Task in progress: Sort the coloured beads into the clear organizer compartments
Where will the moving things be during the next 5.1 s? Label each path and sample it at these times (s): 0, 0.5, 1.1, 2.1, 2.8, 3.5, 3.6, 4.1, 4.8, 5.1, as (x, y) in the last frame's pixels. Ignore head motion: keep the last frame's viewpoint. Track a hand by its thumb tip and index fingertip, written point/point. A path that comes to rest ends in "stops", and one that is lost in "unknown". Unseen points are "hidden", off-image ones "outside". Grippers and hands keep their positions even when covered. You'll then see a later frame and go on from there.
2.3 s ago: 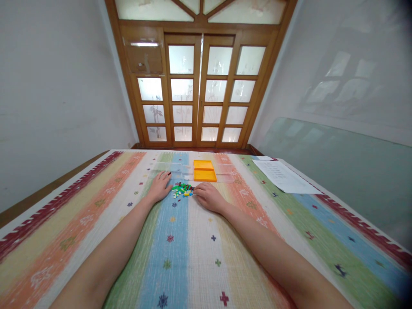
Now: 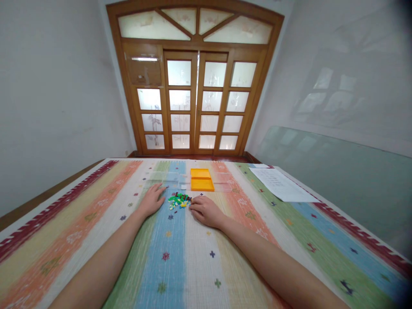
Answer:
small blue bead: hidden hidden hidden (199, 192) (216, 184) stops
left hand: (164, 197)/(167, 189) (167, 196)/(171, 190) (176, 195)/(180, 190) (174, 196)/(177, 193) stops
right hand: (193, 211)/(189, 211) (194, 207)/(191, 207) (195, 203)/(192, 204) (201, 196)/(196, 193) (219, 188)/(216, 183) (217, 189)/(214, 184) (217, 189)/(214, 184) (216, 189)/(214, 184) (200, 203)/(198, 202) (201, 203)/(199, 201)

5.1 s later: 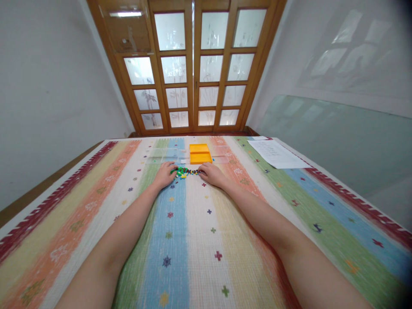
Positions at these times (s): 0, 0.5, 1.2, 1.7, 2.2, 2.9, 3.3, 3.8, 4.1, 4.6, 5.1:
small blue bead: hidden hidden hidden hidden hidden hidden hidden (201, 167) (211, 159) (217, 156) (215, 157)
right hand: (201, 174)/(199, 173) (202, 172)/(200, 171) (202, 173)/(200, 171) (201, 173)/(200, 171) (201, 173)/(200, 171) (201, 173)/(200, 171) (201, 173)/(199, 170) (203, 171)/(201, 170) (211, 163)/(208, 160) (218, 159)/(216, 155) (220, 160)/(216, 158)

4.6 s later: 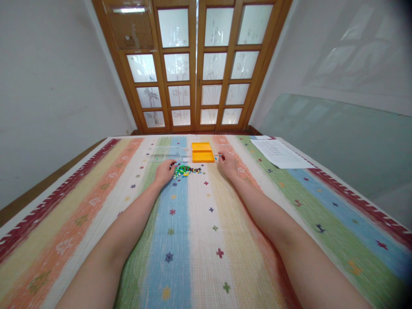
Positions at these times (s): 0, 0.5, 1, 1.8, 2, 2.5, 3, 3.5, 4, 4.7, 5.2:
left hand: (174, 166)/(176, 163) (173, 166)/(176, 164) (174, 165)/(177, 164) (170, 164)/(171, 157) (168, 163)/(169, 157) (168, 162)/(167, 155) (170, 167)/(174, 164) (172, 168)/(174, 168) (171, 171)/(174, 170) (173, 171)/(174, 171) (171, 166)/(172, 166)

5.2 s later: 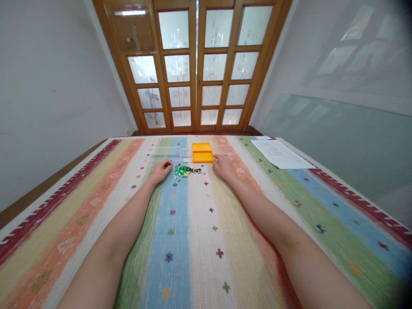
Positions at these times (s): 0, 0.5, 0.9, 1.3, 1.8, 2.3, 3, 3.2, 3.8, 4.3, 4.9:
small green bead: (172, 164) (166, 160) (163, 159) (159, 158) (159, 159) hidden hidden hidden hidden hidden hidden
small green bead: hidden hidden hidden hidden hidden hidden (176, 169) (176, 167) (171, 164) (170, 162) (163, 159)
left hand: (171, 167)/(173, 167) (166, 161)/(167, 161) (163, 160)/(164, 159) (160, 160)/(159, 155) (159, 160)/(156, 154) (171, 170)/(174, 168) (176, 172)/(175, 172) (175, 170)/(175, 170) (171, 168)/(172, 167) (168, 166)/(171, 166) (163, 162)/(165, 159)
right hand: (215, 162)/(214, 156) (211, 164)/(209, 158) (204, 170)/(201, 168) stops

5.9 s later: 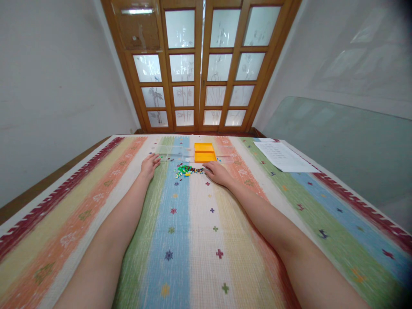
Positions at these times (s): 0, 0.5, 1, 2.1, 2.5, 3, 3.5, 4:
small green bead: hidden hidden hidden (175, 168) (174, 166) (170, 161) (167, 159) (167, 159)
left hand: (157, 157)/(156, 154) (158, 157)/(157, 154) (162, 160)/(163, 157) (173, 170)/(175, 170) (172, 168)/(173, 169) (170, 163)/(171, 164) (165, 162)/(168, 160) (165, 161)/(167, 160)

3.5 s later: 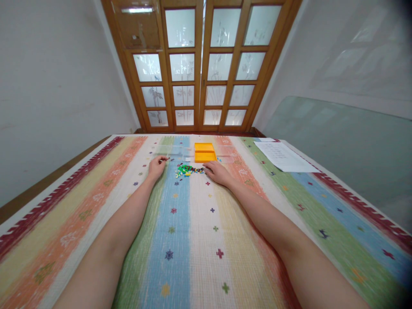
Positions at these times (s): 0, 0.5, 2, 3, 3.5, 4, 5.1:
left hand: (165, 162)/(168, 160) (165, 161)/(167, 160) (160, 160)/(162, 157) (160, 161)/(159, 152) (161, 161)/(159, 154) (180, 168)/(183, 164) (180, 167)/(184, 163)

